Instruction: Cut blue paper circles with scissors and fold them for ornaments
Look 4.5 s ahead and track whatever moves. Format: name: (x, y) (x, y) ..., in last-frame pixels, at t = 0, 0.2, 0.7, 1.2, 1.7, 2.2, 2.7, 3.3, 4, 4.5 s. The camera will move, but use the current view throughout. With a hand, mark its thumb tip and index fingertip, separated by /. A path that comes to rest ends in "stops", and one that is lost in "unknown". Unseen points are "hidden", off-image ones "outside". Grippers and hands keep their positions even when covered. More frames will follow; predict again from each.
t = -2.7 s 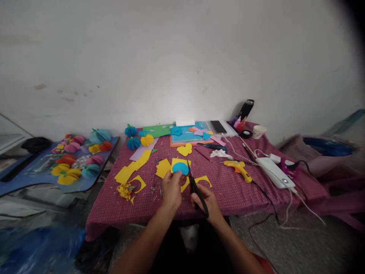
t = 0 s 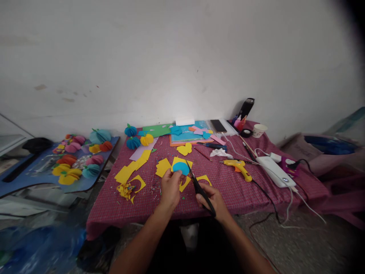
right hand: (196, 195)/(192, 186) (197, 196)/(193, 186) (198, 197)/(194, 188) (199, 197)/(195, 189) (199, 198)/(196, 190) (199, 195)/(196, 191) (200, 196)/(196, 189) (202, 198)/(197, 189) stops

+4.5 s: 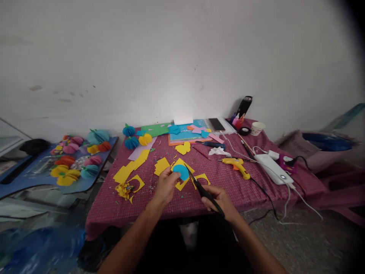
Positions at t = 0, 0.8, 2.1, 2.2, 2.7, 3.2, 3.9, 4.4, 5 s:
blue paper circle template: (181, 172) (182, 174) (184, 176) (184, 176) (184, 177) (184, 178) (185, 180) stops
yellow paper piece: (182, 167) (183, 168) (184, 170) (184, 170) (184, 171) (185, 172) (186, 173) stops
left hand: (181, 174)/(180, 172) (183, 175)/(183, 173) (183, 177)/(182, 175) (183, 177)/(183, 175) (183, 178)/(183, 176) (183, 179)/(183, 176) (184, 181)/(184, 179) (183, 182)/(184, 179) (183, 184)/(184, 182)

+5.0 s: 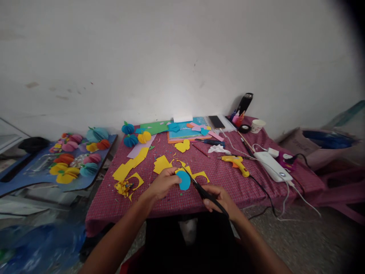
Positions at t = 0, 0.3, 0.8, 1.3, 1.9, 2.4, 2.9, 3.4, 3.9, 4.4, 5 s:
blue paper circle template: (183, 180) (183, 180) (184, 180) (184, 181) (183, 182) (182, 184) (183, 184) (182, 185) (182, 186) stops
left hand: (181, 182)/(183, 179) (181, 182)/(183, 179) (181, 183)/(184, 181) (181, 182)/(183, 180) (181, 183)/(183, 182) (181, 185)/(184, 185) (181, 185)/(184, 185) (181, 186)/(184, 186) (180, 187)/(183, 188) (180, 188)/(183, 190) (180, 190)/(183, 193)

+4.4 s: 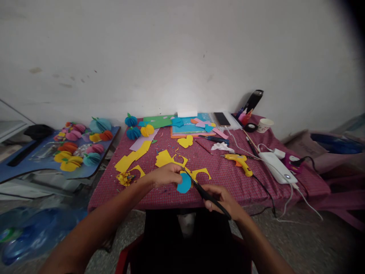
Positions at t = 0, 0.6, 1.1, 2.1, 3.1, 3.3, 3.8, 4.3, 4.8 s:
black-handled scissors: (204, 193) (204, 193) (204, 194) (203, 194) (207, 204) (209, 183) (196, 171) stops
blue paper circle template: (184, 183) (184, 184) (183, 185) (182, 186) (173, 178) (172, 174) (179, 185) (180, 184) (177, 180)
yellow paper piece: (186, 174) (186, 175) (185, 175) (185, 176) (178, 173) (177, 171) (180, 175) stops
left hand: (183, 183)/(185, 185) (182, 185)/(184, 188) (181, 186)/(184, 187) (180, 187)/(183, 187) (171, 179)/(171, 178) (171, 176)/(171, 175) (177, 185)/(177, 185) (178, 183)/(175, 185) (175, 178)/(172, 181)
right hand: (205, 204)/(198, 195) (205, 203)/(198, 193) (205, 204)/(199, 198) (205, 205)/(198, 197) (208, 214)/(200, 199) (207, 191)/(203, 178) (193, 183)/(189, 171) (184, 181)/(186, 185) (197, 176)/(194, 172)

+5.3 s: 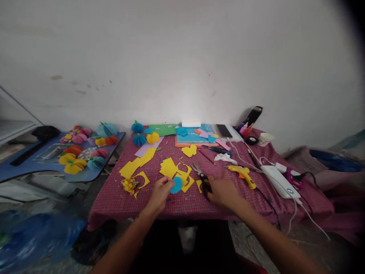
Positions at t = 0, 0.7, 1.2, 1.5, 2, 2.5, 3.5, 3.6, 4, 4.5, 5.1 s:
black-handled scissors: (204, 181) (211, 195) (205, 207) (204, 206) (203, 201) stops
blue paper circle template: (176, 185) (176, 181) (178, 178) (179, 178) (184, 186) (184, 187) stops
left hand: (174, 183)/(171, 186) (175, 179)/(173, 181) (177, 176)/(174, 179) (178, 177)/(175, 179) (183, 184)/(180, 186) stops
right hand: (207, 189)/(209, 182) (218, 206)/(207, 194) (212, 226)/(198, 203) (207, 224)/(198, 203) (205, 214)/(196, 197) (203, 214)/(196, 196) (205, 213)/(198, 197) (205, 214)/(198, 198) (206, 213)/(198, 197) (206, 213)/(198, 200) (207, 215)/(198, 200)

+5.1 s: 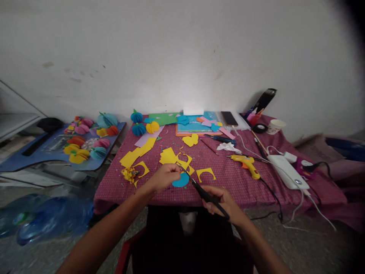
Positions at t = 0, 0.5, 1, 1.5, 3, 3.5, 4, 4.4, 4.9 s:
black-handled scissors: (203, 193) (204, 194) (204, 192) (212, 177) (204, 172) stops
blue paper circle template: (181, 179) (181, 179) (182, 178) (179, 161) (181, 136) (160, 128) (150, 126) (152, 127) (154, 127)
yellow paper piece: (183, 169) (183, 170) (184, 168) (184, 162) (187, 134) (189, 138) (185, 138) stops
left hand: (180, 177)/(178, 178) (180, 177)/(178, 179) (181, 175)/(179, 176) (178, 160)/(176, 162) (180, 136)/(181, 138) (160, 128)/(160, 131) (150, 128)/(150, 130) (152, 128)/(152, 130) (154, 128)/(154, 130)
right hand: (205, 205)/(197, 191) (206, 206)/(198, 192) (205, 203)/(198, 190) (211, 180)/(206, 172) (188, 134)/(188, 141) (195, 139)/(194, 136) (166, 164)/(169, 162) (168, 162)/(170, 166) (170, 158)/(171, 159)

